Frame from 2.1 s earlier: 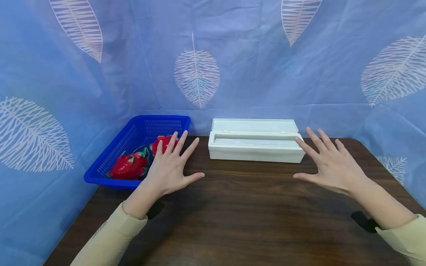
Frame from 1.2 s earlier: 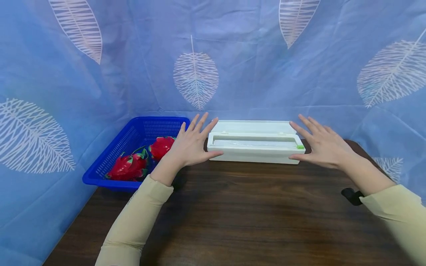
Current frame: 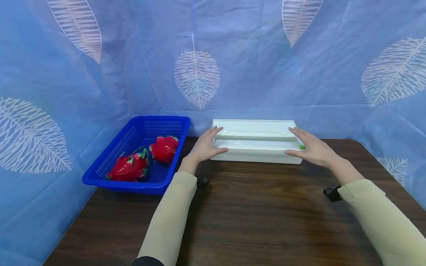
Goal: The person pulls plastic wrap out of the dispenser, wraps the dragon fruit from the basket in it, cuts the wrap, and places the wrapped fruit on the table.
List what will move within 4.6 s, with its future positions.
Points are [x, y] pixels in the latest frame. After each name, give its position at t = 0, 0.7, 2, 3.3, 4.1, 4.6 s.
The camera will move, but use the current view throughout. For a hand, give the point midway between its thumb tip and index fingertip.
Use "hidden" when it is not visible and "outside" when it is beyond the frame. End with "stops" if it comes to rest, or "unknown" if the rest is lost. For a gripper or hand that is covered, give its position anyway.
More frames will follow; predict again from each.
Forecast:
clear plastic wrap sheet: hidden hidden [257, 142] [259, 134] [260, 127] [260, 121]
left hand: [231, 138] [228, 138] [233, 140] [232, 125] [232, 111] [231, 102]
right hand: [293, 140] [293, 143] [294, 139] [297, 123] [303, 108] [306, 97]

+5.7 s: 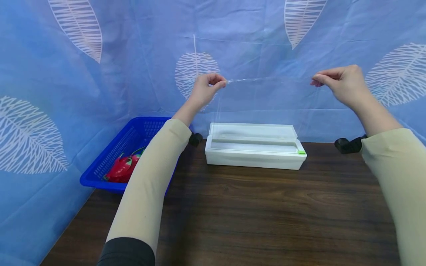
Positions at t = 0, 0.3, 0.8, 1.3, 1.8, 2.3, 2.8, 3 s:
clear plastic wrap sheet: [262, 111] [263, 108] [264, 103] [265, 99] [268, 96] [270, 94] [270, 97] [272, 100]
left hand: [231, 83] [232, 77] [231, 68] [232, 61] [234, 54] [234, 50] [232, 56] [231, 60]
right hand: [319, 76] [322, 69] [328, 59] [334, 50] [341, 42] [347, 39] [346, 57] [352, 62]

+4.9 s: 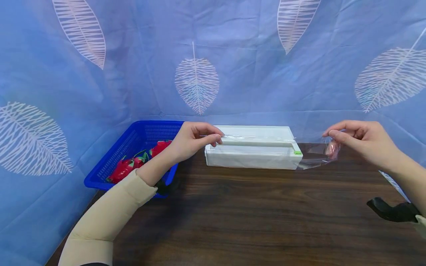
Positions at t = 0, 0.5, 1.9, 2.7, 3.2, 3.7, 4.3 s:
clear plastic wrap sheet: [268, 146] [266, 172] [259, 203] [258, 205] [258, 209] [256, 212] [255, 212]
left hand: [226, 136] [229, 176] [232, 233] [231, 241] [229, 245] [225, 248] [228, 208]
right hand: [331, 137] [328, 172] [321, 236] [322, 249] [323, 253] [318, 244] [291, 209]

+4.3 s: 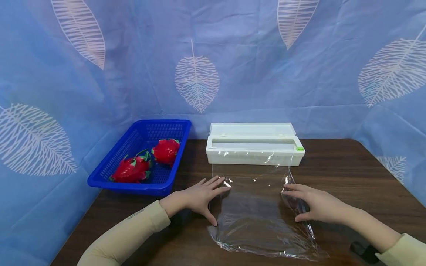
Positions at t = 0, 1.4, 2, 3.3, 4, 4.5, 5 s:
red dragon fruit with long green leaves: [132, 170] [132, 170] [132, 170] [134, 168] [135, 168] [135, 167] [133, 155]
left hand: [230, 205] [221, 197] [171, 153] [144, 164] [145, 168] [144, 165] [140, 152]
right hand: [292, 206] [304, 217] stops

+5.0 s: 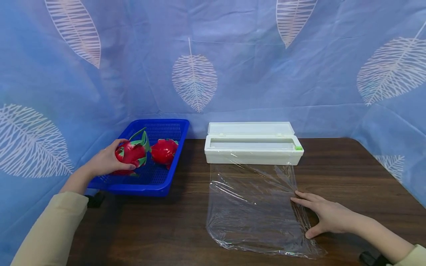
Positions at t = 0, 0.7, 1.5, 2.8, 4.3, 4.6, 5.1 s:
red dragon fruit with long green leaves: [130, 155] [154, 130] [217, 144] [254, 183] [255, 189] stops
left hand: [136, 152] [160, 130] [221, 145] [259, 184] [245, 176] [233, 194] [227, 242]
right hand: [302, 217] [302, 217] [302, 217] [302, 216] [306, 215] [311, 226] [321, 254]

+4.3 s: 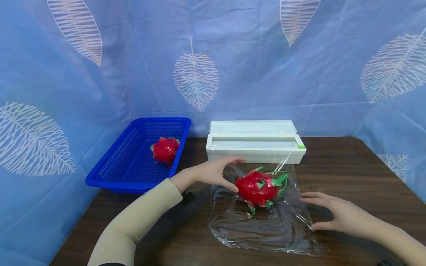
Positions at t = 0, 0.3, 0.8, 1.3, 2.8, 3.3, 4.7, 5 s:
clear plastic wrap sheet: [258, 211] [258, 211] [258, 211] [259, 211] [259, 190] [257, 183] stops
left hand: [247, 175] [235, 193] [229, 241] [227, 243] [221, 202] [224, 176] [244, 169] [247, 176]
right hand: [309, 214] [313, 226] [323, 253] [321, 254] [326, 210] [309, 179] [270, 168] [270, 170]

